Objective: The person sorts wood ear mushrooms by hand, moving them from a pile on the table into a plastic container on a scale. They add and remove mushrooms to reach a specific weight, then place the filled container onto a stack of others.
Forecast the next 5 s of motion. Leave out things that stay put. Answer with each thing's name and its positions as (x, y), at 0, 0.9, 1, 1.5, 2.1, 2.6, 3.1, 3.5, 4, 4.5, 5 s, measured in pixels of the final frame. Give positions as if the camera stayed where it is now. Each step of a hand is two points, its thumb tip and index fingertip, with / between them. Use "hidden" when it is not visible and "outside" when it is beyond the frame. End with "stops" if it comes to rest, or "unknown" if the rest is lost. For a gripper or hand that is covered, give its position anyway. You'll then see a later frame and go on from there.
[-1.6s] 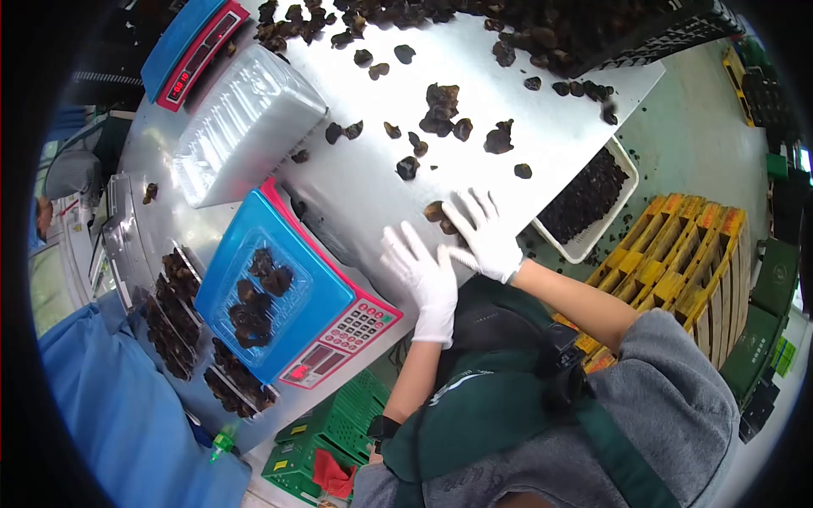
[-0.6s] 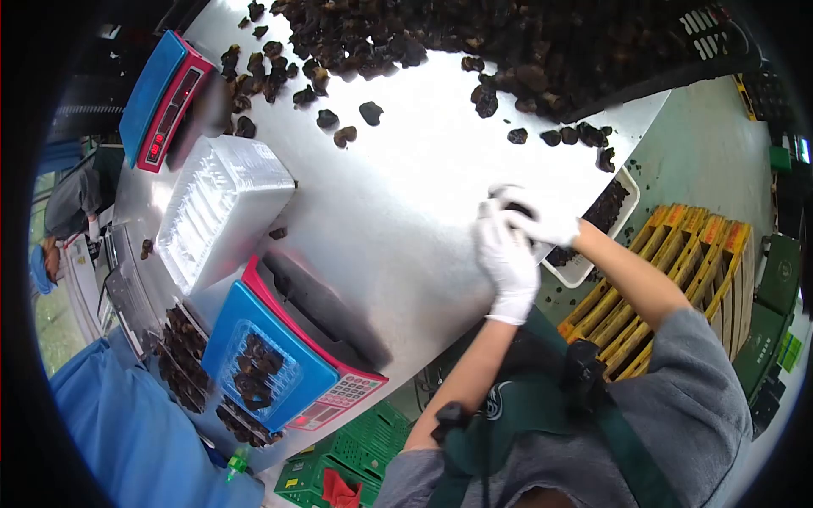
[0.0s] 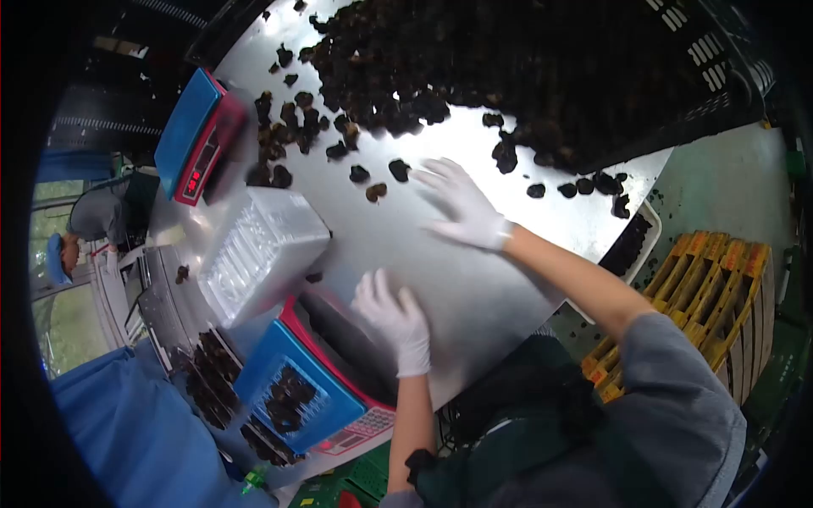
left hand: (401, 293)/(382, 272) (396, 294)/(373, 277) (395, 296)/(373, 279) (394, 292)/(367, 275) (373, 289)/(356, 269) (436, 341)/(410, 317) (404, 323)/(386, 305) (400, 336)/(381, 311) (396, 358)/(377, 340) (403, 350)/(392, 336) (436, 356)/(427, 343)
right hand: (425, 224)/(416, 176) (513, 97)/(525, 61) (488, 79)/(505, 50) (483, 135)/(495, 102) (421, 318)/(405, 294) (492, 215)/(498, 182) (432, 297)/(435, 263) (488, 233)/(477, 206) (436, 314)/(425, 306) (402, 320)/(394, 310) (480, 310)/(471, 312)

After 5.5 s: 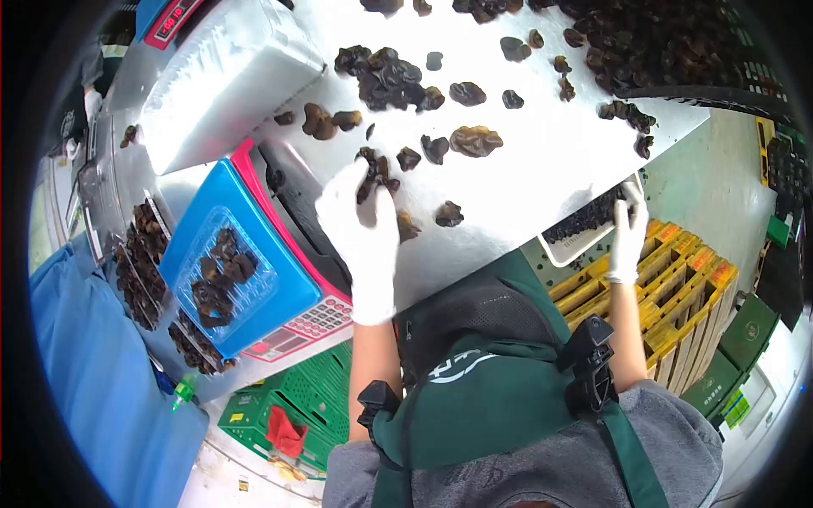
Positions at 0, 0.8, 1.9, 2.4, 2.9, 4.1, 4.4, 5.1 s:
left hand: (381, 192)/(363, 163) (597, 165)/(610, 137) (372, 228)/(341, 205) (373, 157)/(346, 124) (369, 225)/(336, 206) (416, 26)/outside (395, 73)/(389, 45) outside
right hand: (617, 202)/(626, 185) (368, 84)/(361, 45) (372, 113)/(354, 85) (479, 73)/(481, 68) (614, 136)/(623, 125) (477, 128)/(464, 91) (449, 17)/outside (564, 90)/(557, 82)

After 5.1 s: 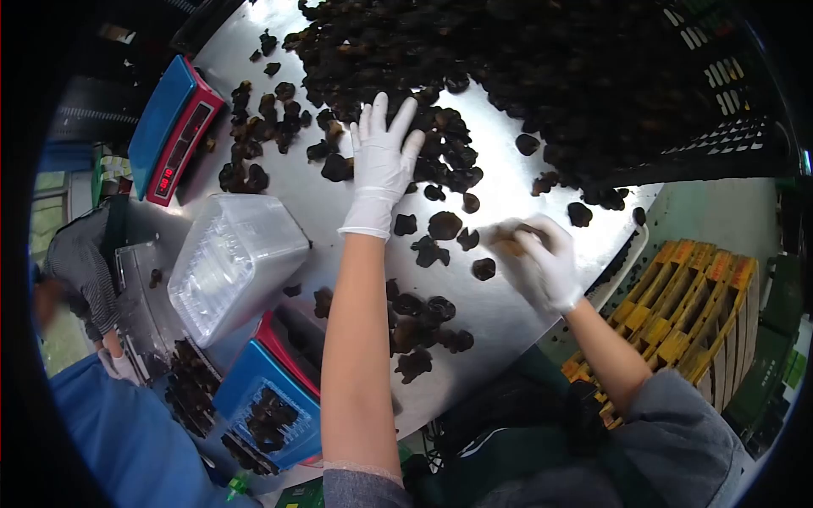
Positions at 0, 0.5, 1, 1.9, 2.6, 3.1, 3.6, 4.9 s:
large handful of wood ear mushrooms: (417, 325) (417, 325) (417, 325) (378, 326) (266, 443) (257, 436) stops
small handful of wood ear mushrooms: hidden hidden hidden hidden hidden hidden (298, 395) (379, 360)
left hand: (417, 137)/(412, 105) (376, 315)/(363, 284) (367, 367)/(346, 352) (388, 342)/(348, 305) (276, 457)/(247, 428) (268, 456)/(225, 440) (240, 480)/(225, 470) (259, 467)/(250, 456)
right hand: (514, 236)/(507, 228) (498, 207)/(511, 167) (384, 188)/(389, 147) (403, 343)/(358, 313) (287, 454)/(251, 437) (284, 437)/(240, 421) (371, 387)/(355, 369) (347, 442)/(336, 421)

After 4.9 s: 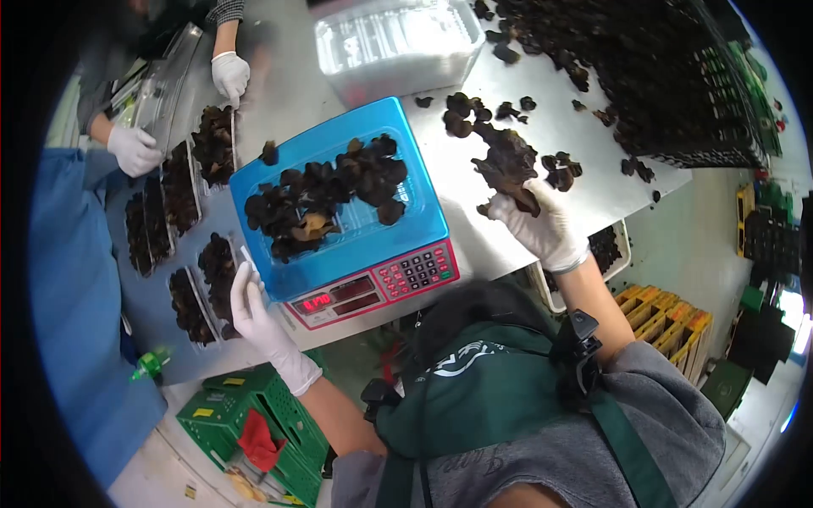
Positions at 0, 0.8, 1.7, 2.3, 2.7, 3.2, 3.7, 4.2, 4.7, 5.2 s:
small handful of wood ear mushrooms: (511, 169) (578, 235) hidden hidden hidden hidden hidden hidden hidden hidden
left hand: (248, 283)/(243, 265) (285, 293)/(284, 271) (264, 315)/(259, 298) (268, 147)/(261, 133) (289, 211)/(264, 181) (320, 223)/(294, 189) (260, 253)/(242, 229) (274, 275)/(263, 251) (290, 305)/(281, 285) (299, 300)/(292, 282)
right hand: (529, 178)/(500, 173) (597, 236)/(579, 222) (502, 206)/(503, 185) (351, 96)/(338, 86) (384, 192)/(370, 159) (355, 196)/(359, 182) (570, 225)/(572, 219) (544, 210)/(552, 193) (494, 209)/(484, 189) (415, 216)/(407, 169)

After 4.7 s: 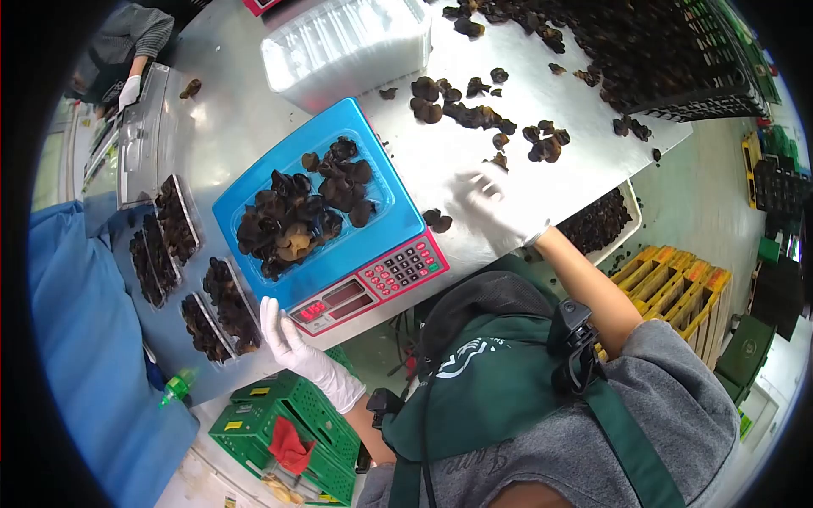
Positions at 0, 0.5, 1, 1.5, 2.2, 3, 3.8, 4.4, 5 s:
left hand: (282, 318)/(272, 300) (290, 313)/(280, 297) (283, 340)/(274, 325) (271, 342)/(262, 328) (392, 269)/(394, 251) (407, 273)/(406, 258) (246, 353)/(238, 337) (260, 334)/(254, 320) (239, 297)/(231, 281)
right hand: (472, 194)/(460, 174) (377, 218)/(362, 173) (457, 185)/(469, 142) (562, 193)/(561, 191) (479, 108)/(480, 90) (407, 115)/(409, 105) (474, 113)/(473, 108) (345, 188)/(328, 170) (370, 134)/(362, 117)

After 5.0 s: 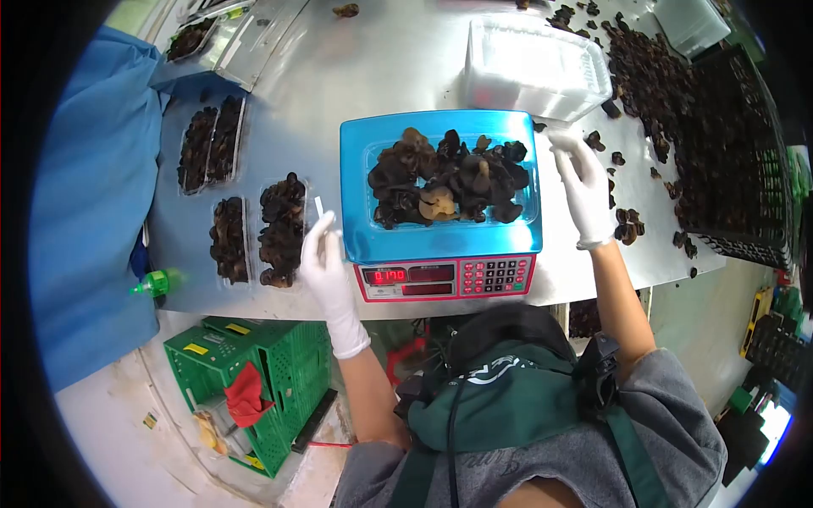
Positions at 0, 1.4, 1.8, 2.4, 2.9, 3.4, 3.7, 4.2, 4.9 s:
clear plastic tray of mushrooms: (447, 179) (376, 185) (242, 239) (244, 237) (246, 239) (243, 232) stops
empty clear plastic tray: hidden hidden hidden hidden hidden (544, 62) (544, 59) (477, 180) (478, 182)
large handful of wood ear mushrooms: (429, 185) (363, 197) (240, 251) (245, 246) (247, 246) (241, 237) stops
left hand: (334, 224)/(331, 204) (317, 235)/(311, 226) (239, 298)/(237, 297) (234, 289)/(236, 286) (239, 292)/(241, 288) (288, 303)/(284, 292) (302, 270)/(297, 252) (455, 228)/(438, 199) (653, 302)/(661, 286)
right hand: (556, 157)/(552, 140) (450, 138)/(447, 121) (242, 181)/(241, 173) (253, 182)/(256, 178) (257, 179)/(256, 170) (541, 91)/(540, 83) (539, 78)/(537, 78) (555, 213)/(559, 197) (672, 276)/(679, 263)

